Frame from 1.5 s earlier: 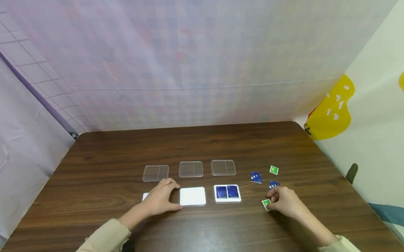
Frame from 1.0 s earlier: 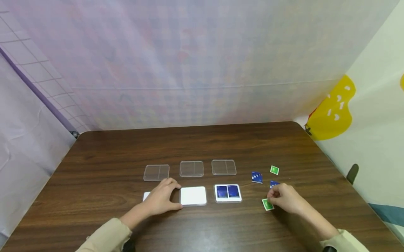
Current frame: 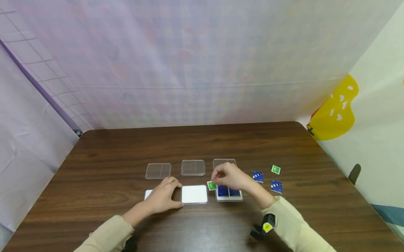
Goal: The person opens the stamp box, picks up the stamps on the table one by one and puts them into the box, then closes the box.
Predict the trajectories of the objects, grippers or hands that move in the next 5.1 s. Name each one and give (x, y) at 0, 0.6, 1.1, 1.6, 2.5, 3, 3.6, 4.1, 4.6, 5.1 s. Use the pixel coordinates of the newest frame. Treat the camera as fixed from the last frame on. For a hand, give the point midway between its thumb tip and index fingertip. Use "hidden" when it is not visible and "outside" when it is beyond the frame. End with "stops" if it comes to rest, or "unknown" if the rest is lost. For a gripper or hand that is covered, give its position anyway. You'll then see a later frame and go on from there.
green stamp with white border: (212, 185) (188, 193) stops
right hand: (219, 181) (195, 187) (197, 187) (197, 187) (241, 175) (279, 169) stops

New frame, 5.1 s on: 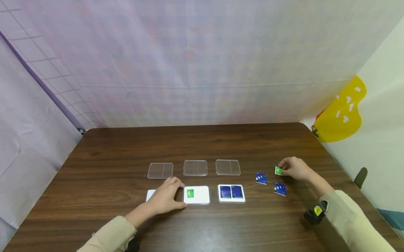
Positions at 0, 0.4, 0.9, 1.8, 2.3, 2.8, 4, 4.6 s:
green stamp with white border: (279, 171) (280, 171) (282, 171) (262, 169) (234, 173) (210, 183) (202, 193) (202, 193)
right hand: (283, 170) (284, 171) (287, 169) (268, 164) (241, 168) (217, 177) (209, 187) unknown

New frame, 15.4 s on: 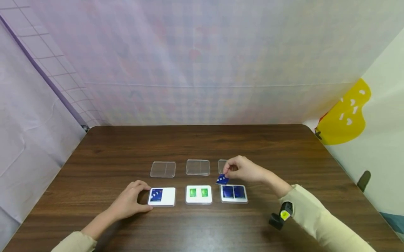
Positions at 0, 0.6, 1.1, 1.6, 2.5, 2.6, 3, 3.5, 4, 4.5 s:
blue stamp with white spots: (222, 179) (191, 184) (171, 194) stops
right hand: (231, 175) (200, 179) (180, 188) (177, 188) (176, 187) (176, 187) (176, 183) (178, 166) (177, 167) unknown

